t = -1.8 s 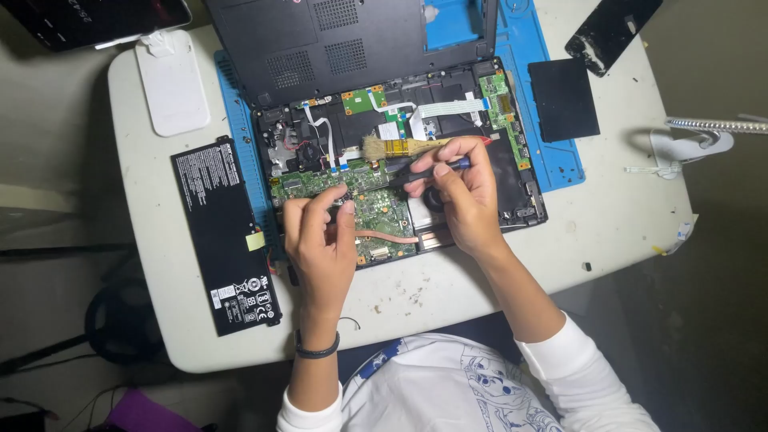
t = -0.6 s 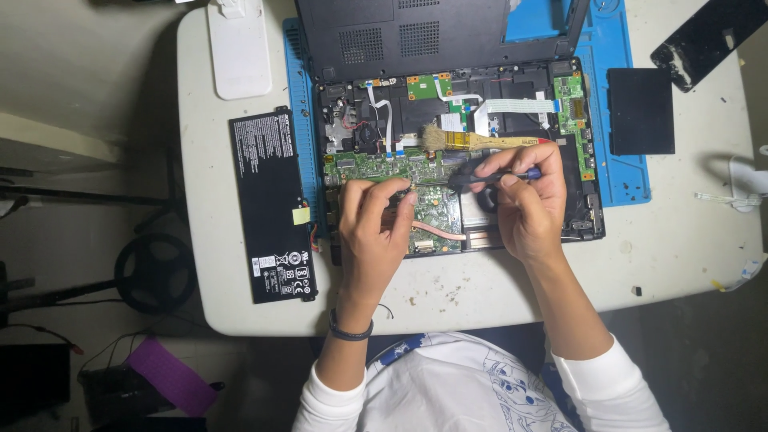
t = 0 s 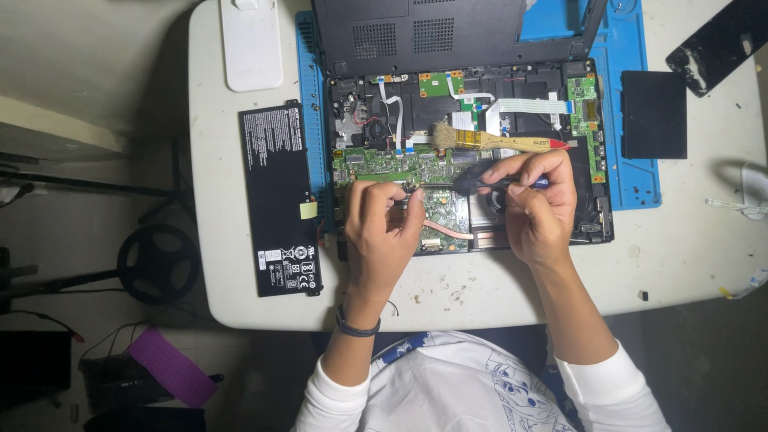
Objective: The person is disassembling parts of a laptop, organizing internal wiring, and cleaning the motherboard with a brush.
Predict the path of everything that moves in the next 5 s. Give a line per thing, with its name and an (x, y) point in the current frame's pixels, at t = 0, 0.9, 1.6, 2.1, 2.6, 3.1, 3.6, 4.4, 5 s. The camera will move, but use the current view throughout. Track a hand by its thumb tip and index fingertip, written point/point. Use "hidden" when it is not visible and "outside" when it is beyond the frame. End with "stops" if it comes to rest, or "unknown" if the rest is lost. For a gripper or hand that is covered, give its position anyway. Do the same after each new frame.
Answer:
black screwdriver with blue cap: (485, 186) (478, 188) (483, 179) (488, 181) (510, 178) (482, 226) (476, 232) (484, 216) (486, 214)
left hand: (415, 191)/(403, 199) (386, 191)/(387, 193) (363, 194)/(368, 189) (365, 193)/(368, 190) (373, 196)/(384, 183) (373, 197)/(385, 198) (374, 201)/(386, 201) (313, 200)/(347, 186) (318, 204)/(350, 192)
right hand: (514, 183)/(533, 178) (509, 185)/(529, 182) (550, 176)/(568, 169) (559, 179)/(580, 173) (587, 169)/(607, 168) (515, 210)/(536, 200) (502, 221)/(523, 214) (527, 196)/(548, 182) (529, 190)/(549, 177)

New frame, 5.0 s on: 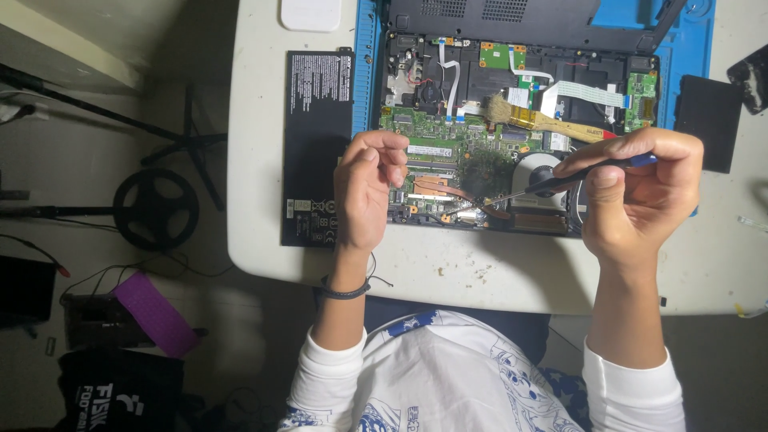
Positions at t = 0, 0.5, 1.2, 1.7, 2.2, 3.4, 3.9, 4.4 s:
black screwdriver with blue cap: (550, 186) (575, 170) (583, 163) (588, 153) (603, 158) (496, 119) (474, 114) (433, 89)
left hand: (371, 153)/(403, 148) (446, 194)/(452, 176) (449, 194)/(449, 187) (452, 188)/(455, 191) (353, 161)/(386, 136) (488, 195)/(477, 182) (484, 193)/(475, 186) (479, 192)/(475, 184)
right hand: (607, 164)/(625, 155) (658, 149)/(677, 138) (668, 144)/(686, 131) (657, 132)/(681, 113) (679, 139)/(702, 126) (548, 115)/(562, 84) (516, 104)/(521, 85) (458, 53)/(442, 52)

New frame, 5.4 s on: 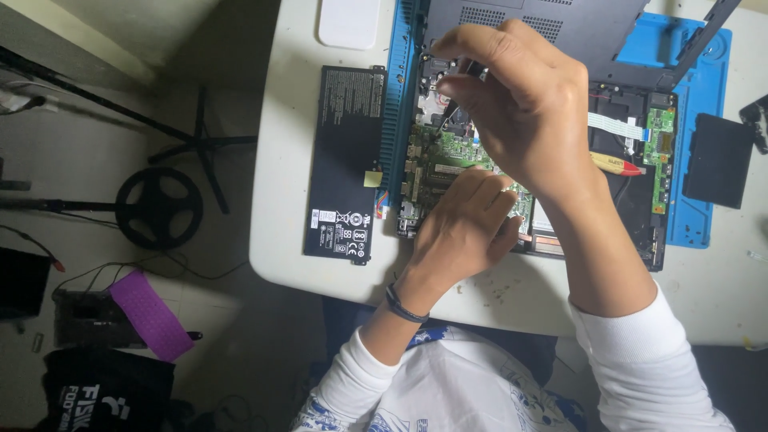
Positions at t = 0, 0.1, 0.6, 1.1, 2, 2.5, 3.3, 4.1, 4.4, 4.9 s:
black screwdriver with blue cap: (455, 104) (455, 102) (455, 104) (467, 101) (585, 90) (582, 107) (583, 123) stops
left hand: (514, 213)/(511, 199) (512, 213)/(511, 199) (513, 214)/(509, 205) (512, 215)/(506, 206) (513, 218)/(506, 210) (518, 215)/(514, 205) (501, 221)/(493, 219) (508, 214)/(495, 220) (510, 214)/(499, 213) (510, 215)/(506, 210)
right hand: (440, 72)/(443, 53) (459, 60)/(445, 34) (462, 68)/(438, 43) (461, 53)/(469, 52) (659, 52)/(659, 49) (630, 138)/(631, 128) (461, 82)/(436, 66) (473, 84)/(454, 80) (463, 113)/(472, 95) (467, 99)/(471, 103)

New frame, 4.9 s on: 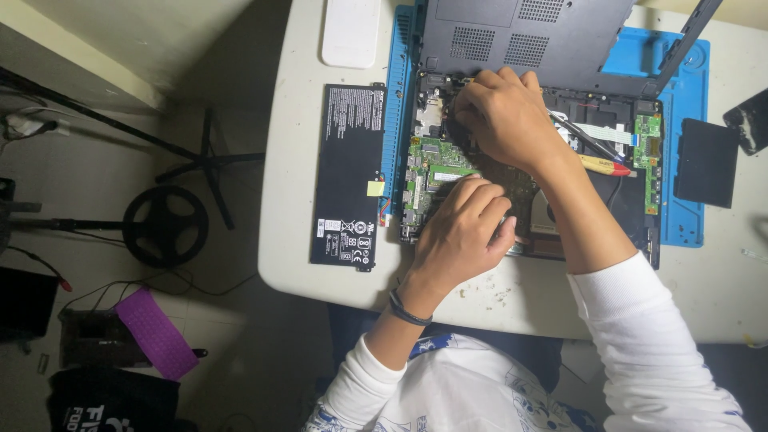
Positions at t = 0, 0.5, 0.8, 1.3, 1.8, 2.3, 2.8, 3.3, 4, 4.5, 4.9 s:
left hand: (508, 216)/(504, 212) (428, 132)/(432, 121) (441, 117)/(435, 107) (441, 112)/(439, 108) (440, 131)/(448, 135) (449, 135)/(452, 134) (448, 134)/(452, 130) (443, 133)/(459, 122) (463, 109)/(476, 99) (463, 110)/(472, 100) (466, 115)/(473, 102)
right hand: (463, 110)/(467, 113) (476, 128)/(465, 120) (464, 136)/(463, 117) (463, 132)/(463, 116) (465, 130)/(466, 122) (467, 125)/(466, 115) (462, 143)/(462, 135) (463, 130)/(464, 128) (476, 107)/(474, 116) (468, 122)/(471, 123) (466, 121)/(472, 117)

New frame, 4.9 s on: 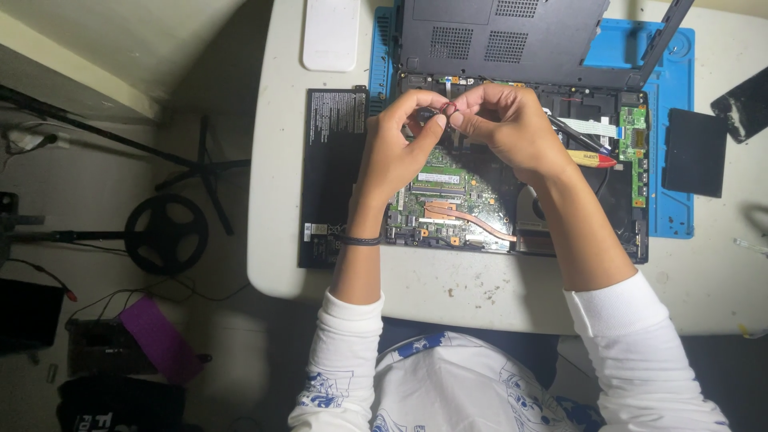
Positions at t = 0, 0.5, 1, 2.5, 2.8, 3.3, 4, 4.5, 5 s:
black coin-cell battery with wires: (426, 115) (438, 105) (441, 111) (426, 129) (426, 129) (422, 130) (409, 131) (414, 122) (416, 125)
left hand: (441, 117)/(448, 104) (448, 119)/(451, 92) (447, 125)/(450, 94) (419, 137)/(433, 130) (418, 137)/(432, 129) (421, 135)/(426, 131) (416, 139)/(415, 125) (413, 136)/(426, 117) (421, 138)/(429, 122)
right hand: (444, 122)/(450, 118) (465, 111)/(466, 108) (456, 124)/(463, 120) (439, 138)/(438, 137) (439, 138)/(438, 138) (438, 140)/(437, 140) (452, 120)/(447, 113) (433, 114)/(433, 108) (440, 116)/(439, 120)

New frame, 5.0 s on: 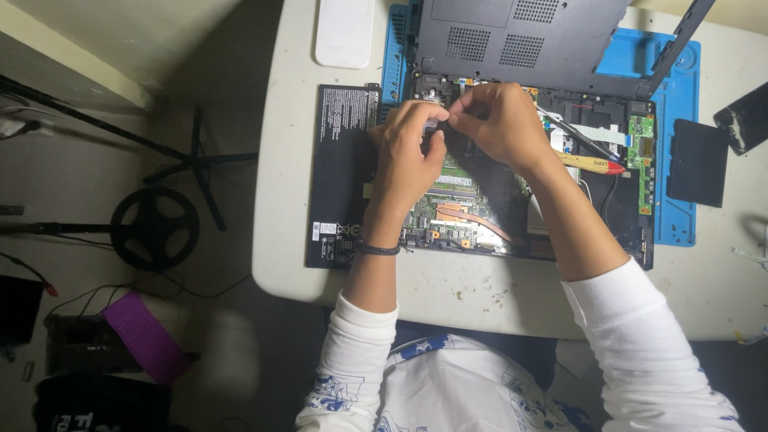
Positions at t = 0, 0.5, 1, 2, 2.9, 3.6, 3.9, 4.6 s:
left hand: (436, 138)/(446, 123) (439, 137)/(448, 129) (440, 136)/(448, 124) (439, 136)/(447, 128) (436, 137)/(441, 136) (446, 138)/(452, 132) (449, 144)/(469, 137) (454, 149)/(473, 133)
right hand: (454, 117)/(453, 121) (454, 123)/(458, 119) (466, 116)/(467, 118) (471, 111)/(468, 121) (454, 117)/(458, 121) (541, 133)/(527, 137) (601, 201)/(587, 200) (574, 176)/(577, 157)

